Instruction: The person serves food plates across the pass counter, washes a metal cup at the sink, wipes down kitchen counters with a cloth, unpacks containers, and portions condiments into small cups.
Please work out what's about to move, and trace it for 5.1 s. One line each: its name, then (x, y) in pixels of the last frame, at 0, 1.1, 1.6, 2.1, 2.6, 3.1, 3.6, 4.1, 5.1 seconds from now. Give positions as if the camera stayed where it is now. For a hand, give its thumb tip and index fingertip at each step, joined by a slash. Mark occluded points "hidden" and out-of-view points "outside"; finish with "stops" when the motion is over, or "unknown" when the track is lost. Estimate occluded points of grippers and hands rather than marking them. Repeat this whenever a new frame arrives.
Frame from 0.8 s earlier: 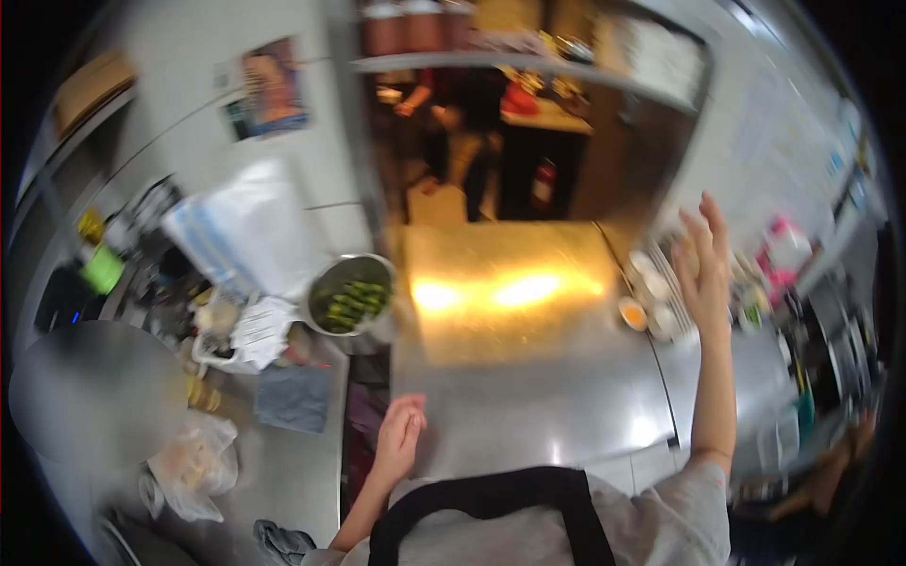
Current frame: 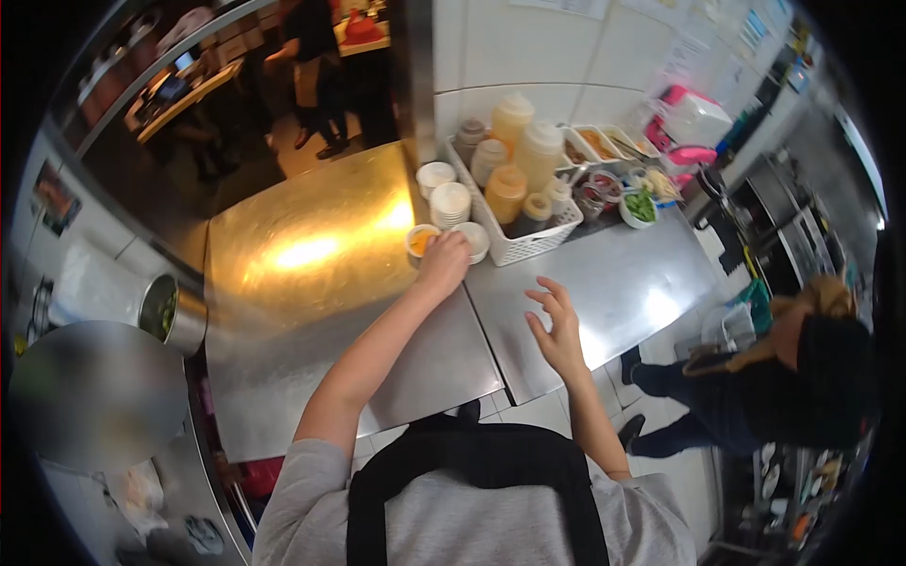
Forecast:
small white condiment cup: (470, 242) (660, 249) (699, 174) (685, 146) (652, 134) (662, 125) (647, 123) (649, 131) (655, 126)
metal tongs: hidden (638, 141) (670, 142) (654, 141) (678, 123) (674, 124) (665, 139) (678, 121) (674, 120)
left hand: (470, 257)/(468, 246) (618, 297)/(601, 259) (670, 220)/(657, 180) (666, 177)/(654, 135) (646, 150)/(629, 109) (656, 143)/(638, 95) (644, 139)/(621, 94) (646, 147)/(627, 102) (654, 142)/(637, 93)
right hand: (533, 312)/(532, 291) (643, 144)/(642, 142) (674, 151)/(678, 147) (656, 142)/(656, 141) (681, 126)/(684, 127) (679, 126)/(677, 125) (669, 140)/(671, 141) (683, 126)/(683, 125) (678, 124)/(676, 121)

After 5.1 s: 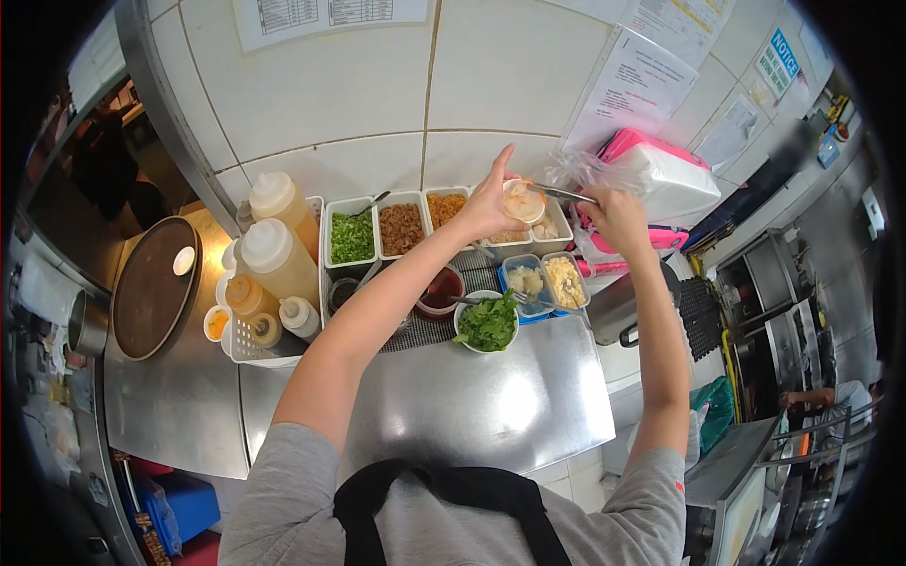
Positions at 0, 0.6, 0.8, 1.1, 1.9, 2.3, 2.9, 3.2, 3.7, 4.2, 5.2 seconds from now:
small white condiment cup: (522, 204) (499, 189) (472, 218) (387, 400) (200, 425) (208, 387) (212, 367) stops
metal tongs: (561, 194) (575, 203) (543, 218) (528, 238) hidden hidden hidden hidden hidden hidden hidden
left hand: (528, 227)/(512, 142) (512, 214)/(482, 130) (480, 251)/(440, 150) (391, 435)/(359, 339) (204, 445)/(163, 400) (210, 404)/(176, 362) (180, 437)/(151, 408) (180, 496)/(154, 480) (176, 530)/(158, 523) (135, 541)/(133, 539) (133, 492)/(129, 486)
right hand: (583, 199)/(585, 193) (590, 213)/(595, 210) (562, 230)/(568, 220) (404, 213)/(406, 210) (341, 215)/(340, 202) (268, 187)/(273, 184) (198, 357)/(202, 357) (195, 363)/(195, 363) (179, 431)/(162, 425) (132, 461)/(129, 456) (203, 380)/(209, 382)

